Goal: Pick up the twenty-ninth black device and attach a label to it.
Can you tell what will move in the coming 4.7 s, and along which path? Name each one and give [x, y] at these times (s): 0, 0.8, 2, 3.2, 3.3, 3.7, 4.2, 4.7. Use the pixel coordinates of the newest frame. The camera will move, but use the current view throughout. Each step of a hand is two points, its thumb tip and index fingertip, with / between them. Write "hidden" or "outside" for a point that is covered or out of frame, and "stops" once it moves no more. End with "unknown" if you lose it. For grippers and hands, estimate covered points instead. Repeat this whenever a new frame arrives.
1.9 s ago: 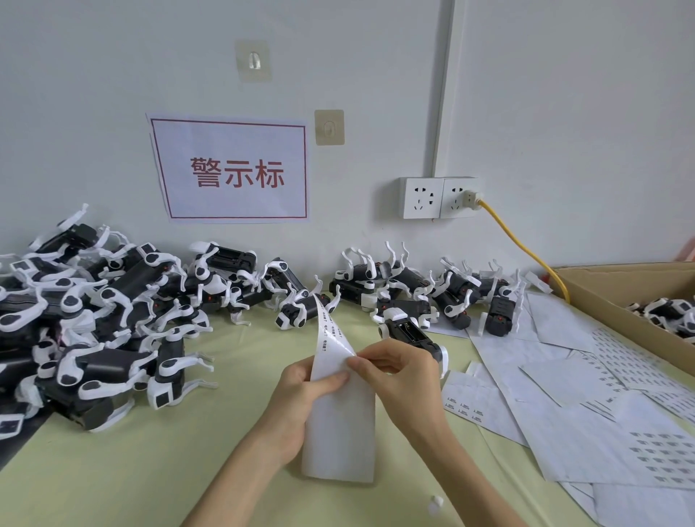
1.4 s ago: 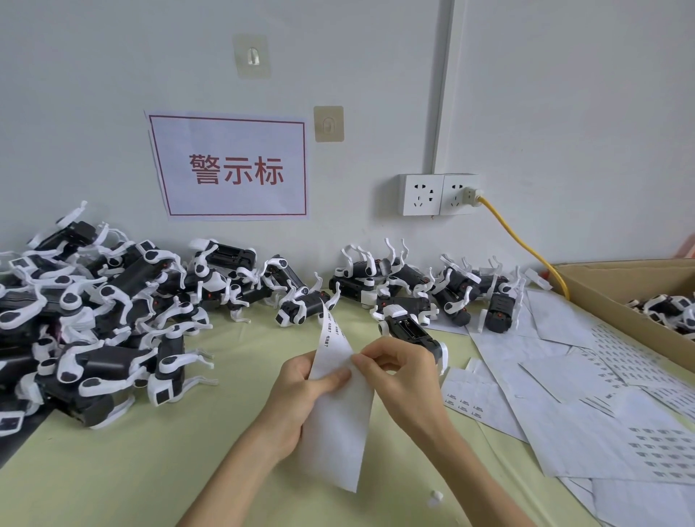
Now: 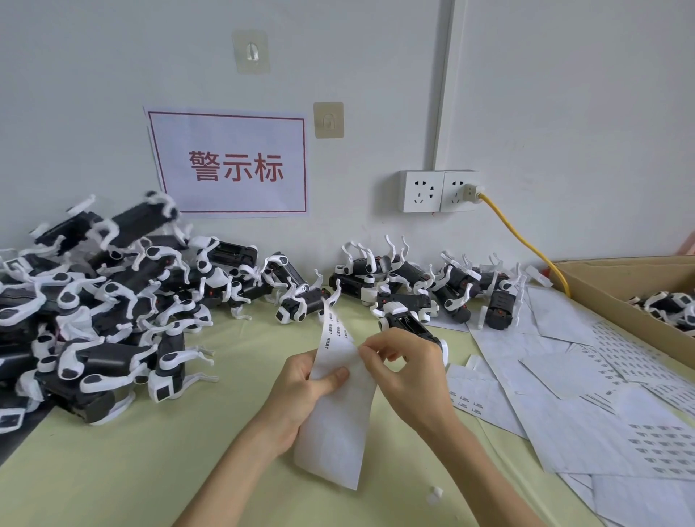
white label sheet: [338, 407] [351, 429] stops
black device with white legs: [413, 329] [413, 329] [412, 332] [342, 361] [347, 366] stops
left hand: [349, 369]/[361, 361] [346, 360]/[352, 355] [326, 375]/[342, 370] [349, 351]/[358, 356] [351, 357]/[364, 354] [358, 367]/[365, 356] stops
right hand: [366, 352]/[362, 356] [357, 363]/[348, 331] [398, 354]/[437, 311] [363, 349]/[363, 357] stops

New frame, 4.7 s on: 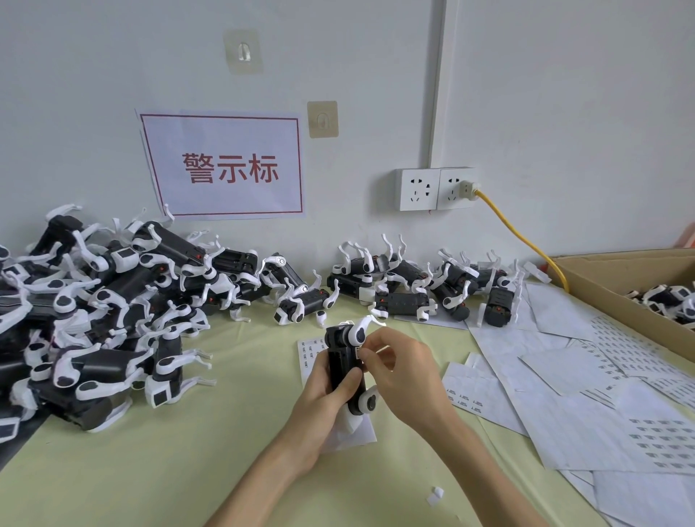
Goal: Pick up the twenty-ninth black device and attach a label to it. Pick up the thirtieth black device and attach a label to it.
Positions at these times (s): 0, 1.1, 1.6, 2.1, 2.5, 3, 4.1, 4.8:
black device with white legs: [345, 367] [347, 368] [347, 369] [345, 368] [347, 375] [350, 379] [354, 387] [403, 330]
small white label sticker: hidden hidden hidden [354, 353] hidden hidden [371, 373] hidden
left hand: [359, 367]/[361, 353] [365, 368]/[361, 356] [365, 370]/[362, 358] [360, 369]/[361, 356] [359, 368]/[370, 352] [367, 373]/[377, 361] [343, 340]/[372, 386] [268, 307]/[310, 301]
right hand: [365, 351]/[361, 358] [365, 351]/[363, 359] [365, 351]/[365, 360] [358, 348]/[376, 369] [350, 356]/[363, 365] [355, 358]/[365, 368] [375, 354]/[371, 352] [429, 313]/[406, 331]

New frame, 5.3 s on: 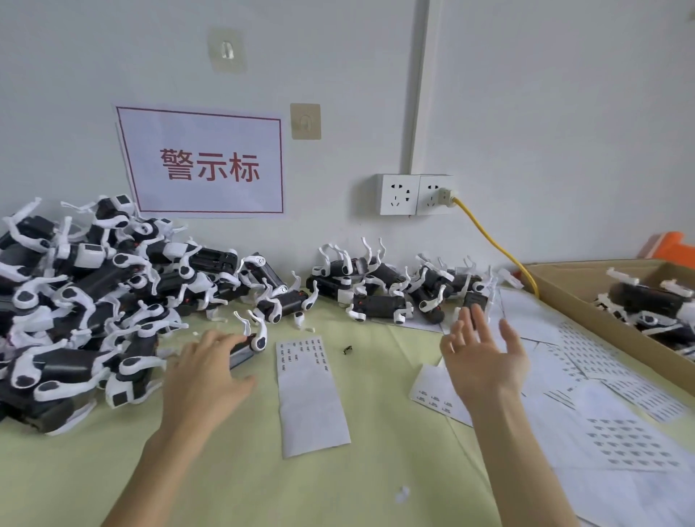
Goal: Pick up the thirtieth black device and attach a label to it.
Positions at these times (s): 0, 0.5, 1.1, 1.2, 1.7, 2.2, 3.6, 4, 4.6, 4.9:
white label sheet: [311, 396] [311, 396] [311, 396] [311, 396] [311, 396] [311, 396] [286, 432] stops
black device with white legs: [238, 352] [227, 345] [298, 375] [302, 359] [309, 361] [390, 328] [397, 345] stops
left hand: [256, 369]/[244, 334] [236, 358]/[234, 339] [278, 331]/[291, 350] [262, 320]/[285, 331] [296, 345]/[301, 332] [305, 391]/[280, 358] [317, 369]/[313, 369] [316, 372]/[316, 369] [315, 377]/[323, 374] [315, 383]/[309, 386]
right hand: [492, 319]/[465, 304] [406, 319]/[398, 318] [311, 391]/[307, 348] [316, 375]/[316, 338] [325, 356]/[316, 347] [381, 332]/[394, 313] [321, 365]/[324, 355] [329, 362]/[325, 362] [323, 365]/[323, 363] [330, 364]/[327, 366]

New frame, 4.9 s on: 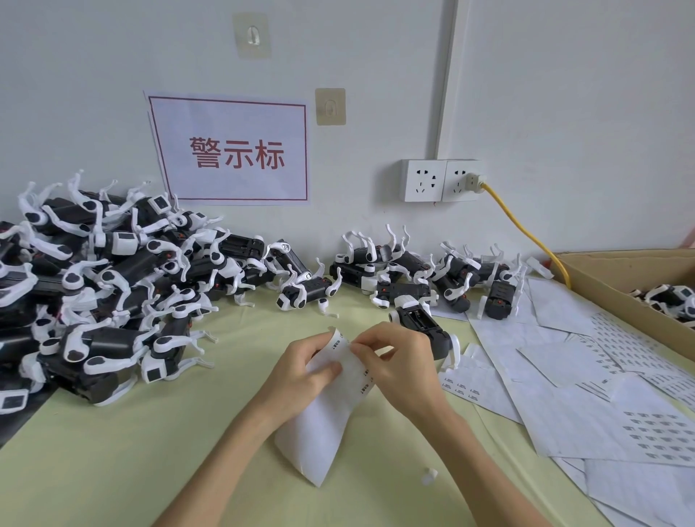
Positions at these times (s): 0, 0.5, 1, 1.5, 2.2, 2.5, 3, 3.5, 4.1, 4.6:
white label sheet: [326, 410] [319, 387] stops
black device with white legs: [425, 329] [425, 329] [425, 329] [425, 329] [424, 321] [424, 323] [366, 348] [344, 337] [355, 354] [357, 354]
small white label sticker: [352, 346] [361, 333] [347, 342] [359, 323] hidden hidden hidden hidden [364, 340] hidden
left hand: [342, 365]/[337, 368] [310, 357]/[303, 307] [338, 345]/[341, 343] [347, 338]/[360, 324] [340, 375]/[355, 368] [338, 367]/[340, 338] [364, 364]/[366, 328] [351, 339]/[353, 346] [366, 360]/[365, 345] [366, 362]/[360, 347]
right hand: [356, 348]/[353, 349] [367, 340]/[359, 325] [355, 351]/[344, 322] [357, 328]/[353, 330] [403, 329]/[452, 289] [418, 326]/[453, 278] [374, 352]/[387, 279] [414, 305]/[408, 296] [366, 335]/[366, 346] [362, 336]/[363, 344]

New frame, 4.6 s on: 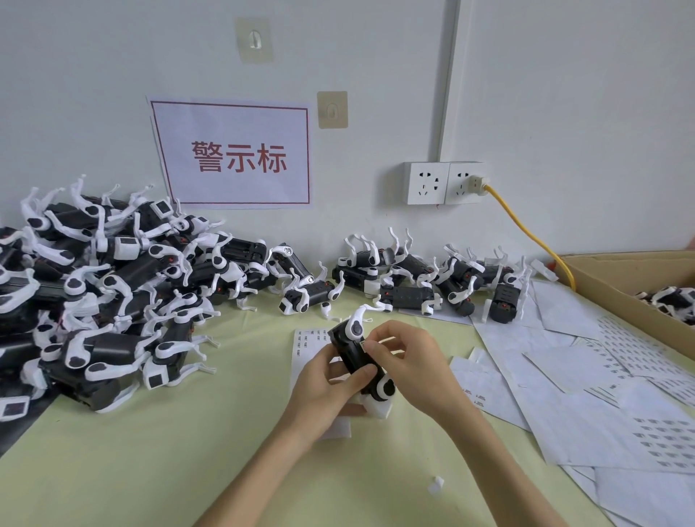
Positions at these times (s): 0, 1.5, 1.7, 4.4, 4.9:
small white label sticker: hidden hidden [368, 348] [367, 343] [365, 333]
left hand: [370, 367]/[364, 352] [382, 375]/[366, 345] [379, 372]/[366, 348] [372, 365]/[377, 361] [374, 357]/[372, 349]
right hand: [366, 341]/[367, 349] [367, 342]/[385, 344] [374, 341]/[370, 340] unknown

